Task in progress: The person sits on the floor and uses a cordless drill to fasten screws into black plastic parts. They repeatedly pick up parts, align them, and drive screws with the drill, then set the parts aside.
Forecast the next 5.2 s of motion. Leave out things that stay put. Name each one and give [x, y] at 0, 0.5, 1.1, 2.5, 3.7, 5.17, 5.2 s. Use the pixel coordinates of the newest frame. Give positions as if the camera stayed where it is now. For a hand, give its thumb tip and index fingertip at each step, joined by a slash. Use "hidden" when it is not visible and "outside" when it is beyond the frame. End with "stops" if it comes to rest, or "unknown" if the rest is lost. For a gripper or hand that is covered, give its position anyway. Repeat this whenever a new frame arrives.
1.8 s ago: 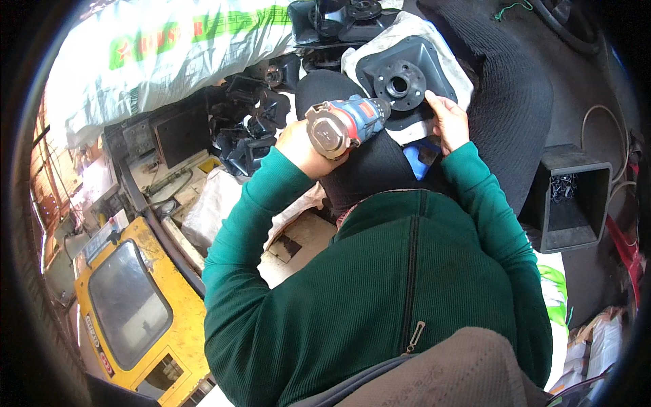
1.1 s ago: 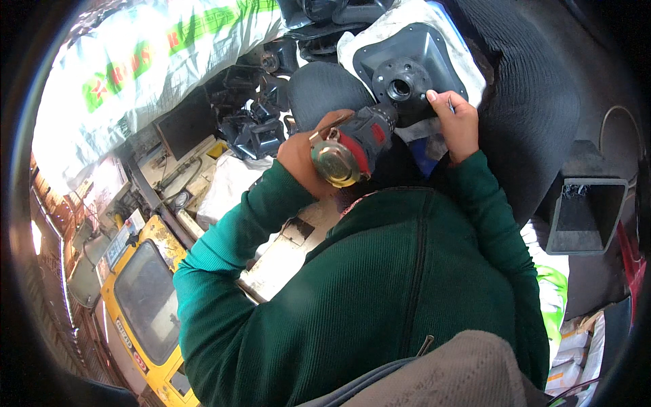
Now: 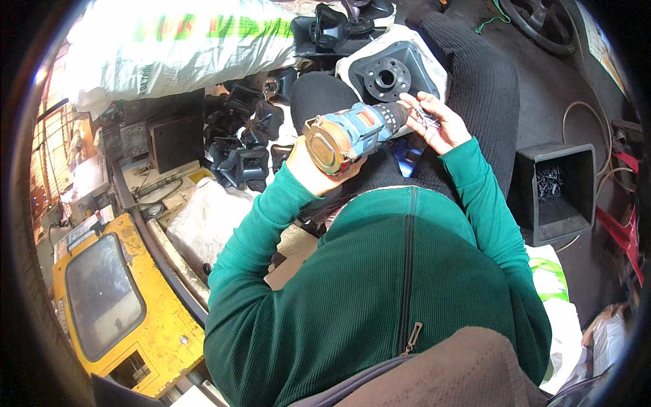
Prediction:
blue and red cordless drill: [351, 135] [334, 133] [335, 132] [339, 104] [324, 93] [321, 86] [320, 87]
black plastic horn with flange: [392, 75] [392, 75] [392, 75] [391, 72] [385, 81] stops
left hand: [358, 166]/[356, 131] [348, 168]/[341, 130] [338, 158]/[341, 129] [333, 99]/[341, 76] [320, 118]/[316, 94] [316, 98]/[315, 83] [317, 99]/[315, 87]
right hand: [426, 103]/[418, 95] [421, 100]/[408, 104] [412, 104]/[405, 108] [397, 67]/[401, 75] stops

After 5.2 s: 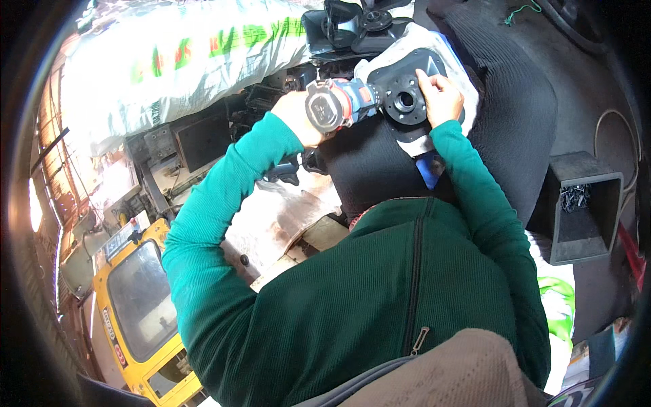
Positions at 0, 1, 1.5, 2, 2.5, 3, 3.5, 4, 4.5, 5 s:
blue and red cordless drill: [339, 104] [337, 103] [367, 224] [347, 219] [363, 220] stops
black plastic horn with flange: [408, 92] [412, 84] [427, 74] [361, 12] outside stops
black plastic square horn body: hidden hidden hidden [300, 212] [350, 185] [353, 183] [272, 146] [418, 91] [415, 92] [416, 86]
left hand: [334, 131]/[331, 114] [349, 126]/[338, 101] [369, 232]/[373, 191] [355, 220]/[360, 186] [364, 187]/[353, 188] [365, 184]/[358, 187] [270, 141]/[273, 137] [410, 72]/[402, 62] [406, 84]/[400, 75] [413, 91]/[409, 77]
right hand: [418, 76]/[428, 86] [417, 72]/[429, 84] [425, 80]/[434, 89] [328, 12]/[341, 18] [499, 62]/[489, 51] [543, 95]/[530, 74] unknown

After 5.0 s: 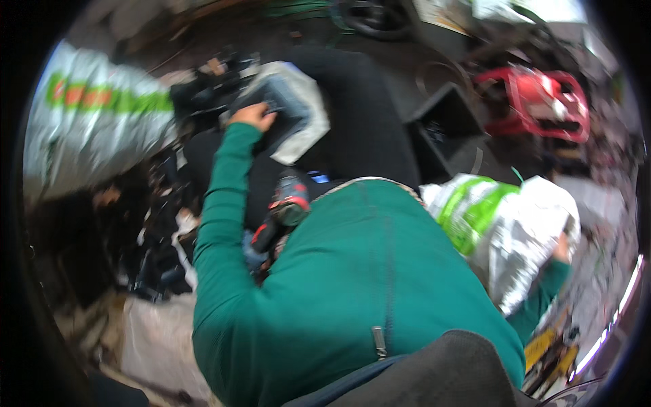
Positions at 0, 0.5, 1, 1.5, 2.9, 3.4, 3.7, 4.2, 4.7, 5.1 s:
blue and red cordless drill: [286, 206] [286, 206] [286, 206] [285, 200] [255, 162] [262, 173] [230, 145] [218, 114] [218, 107] [222, 98]
black plastic square horn body: [275, 106] [279, 112] [266, 118] [272, 110] stops
black round plastic flange: hidden [311, 71] [265, 114] [271, 108] [271, 108] [271, 108] [271, 108] [271, 113] [266, 109] [263, 114]
handful of small silver screws: hidden hidden hidden [327, 112] [315, 130] [317, 124] [319, 122] hidden hidden hidden
left hand: [273, 115]/[265, 109] [267, 101]/[265, 96] [247, 121]/[242, 113] [275, 230]/[273, 198] [275, 197]/[254, 178] [271, 203]/[266, 172] [251, 181]/[225, 158] [235, 151]/[217, 135] [227, 145]/[209, 127] [229, 134]/[216, 130]
right hand: [544, 239]/[550, 233] [331, 70]/[329, 71] [270, 106]/[278, 111] [320, 100]/[304, 98] [302, 119]/[288, 121] [296, 132]/[290, 137] [307, 104]/[297, 112] [279, 105]/[285, 112] [270, 95]/[277, 102] [266, 99]/[271, 107]

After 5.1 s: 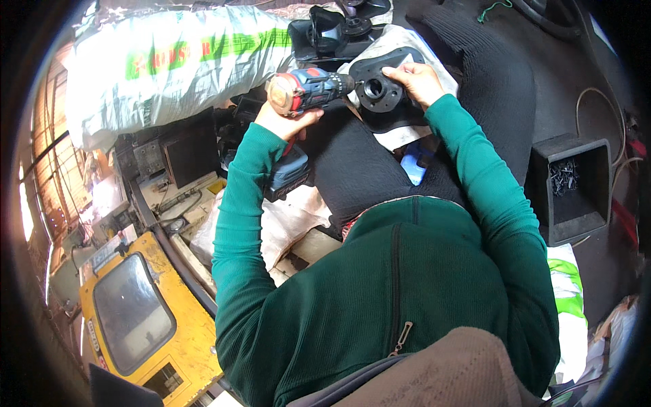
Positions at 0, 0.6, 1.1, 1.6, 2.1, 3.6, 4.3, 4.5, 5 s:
blue and red cordless drill: [305, 91] [319, 82] [326, 79] [330, 80] [330, 82] [311, 134] [350, 176] stops
left hand: [321, 118]/[312, 104] [325, 113]/[316, 83] [337, 107]/[325, 92] [337, 107]/[330, 95] [337, 111]/[329, 88] [333, 161]/[309, 128] [363, 202]/[349, 157] [365, 199]/[352, 156] [360, 190]/[358, 158]
right hand: [384, 73]/[391, 81] [389, 77]/[397, 80] [399, 85]/[408, 90] [401, 88]/[412, 98] [401, 90]/[411, 100] [427, 77]/[419, 77] [432, 99]/[406, 97] [432, 99]/[408, 101] [430, 100]/[408, 104]

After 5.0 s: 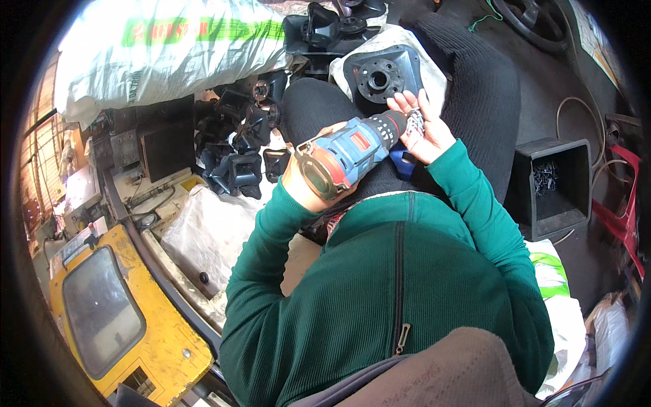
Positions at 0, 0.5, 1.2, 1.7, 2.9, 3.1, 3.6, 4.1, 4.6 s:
blue and red cordless drill: [346, 155] [343, 155] [331, 148] [347, 162] [362, 89] [362, 108] [352, 100] [356, 124] [349, 120]
handful of small silver screws: [415, 122] [412, 123] [417, 126] [413, 132] hidden hidden hidden [424, 101] [418, 109]
left hand: [356, 172]/[358, 138] [351, 172]/[358, 135] [343, 172]/[344, 137] [346, 180]/[348, 129] [360, 109]/[360, 89] [349, 126]/[354, 95] [363, 133]/[351, 99] [370, 160]/[352, 107] [360, 153]/[354, 118]
right hand: [425, 92]/[404, 95] [421, 94]/[401, 98] [413, 103]/[402, 101] [410, 107]/[399, 105] [393, 76]/[395, 89] [394, 79]/[396, 91] [395, 73]/[396, 80] [430, 75]/[401, 75] [416, 79]/[390, 89]

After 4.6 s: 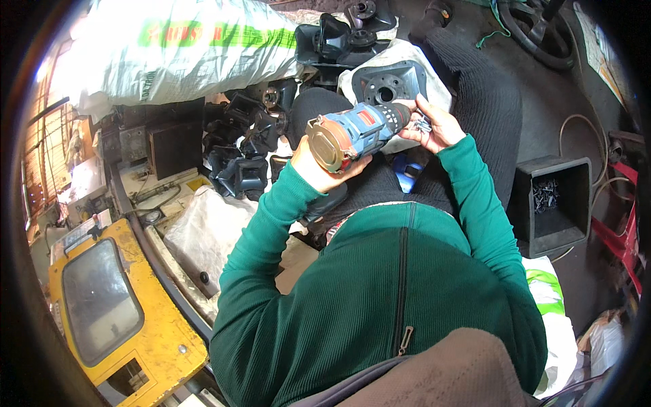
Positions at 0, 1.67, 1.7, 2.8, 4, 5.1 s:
blue and red cordless drill: [353, 134] [330, 132] [330, 132] [333, 134] [368, 152] [344, 86]
left hand: [362, 167]/[358, 133] [332, 154]/[328, 130] [331, 154]/[328, 131] [341, 160]/[333, 132] [370, 181]/[365, 125] [343, 111]/[343, 88]
right hand: [420, 96]/[395, 105] [404, 97]/[404, 102] [404, 97]/[403, 103] [424, 94]/[417, 94] [417, 102]/[411, 102] [395, 102]/[401, 113]

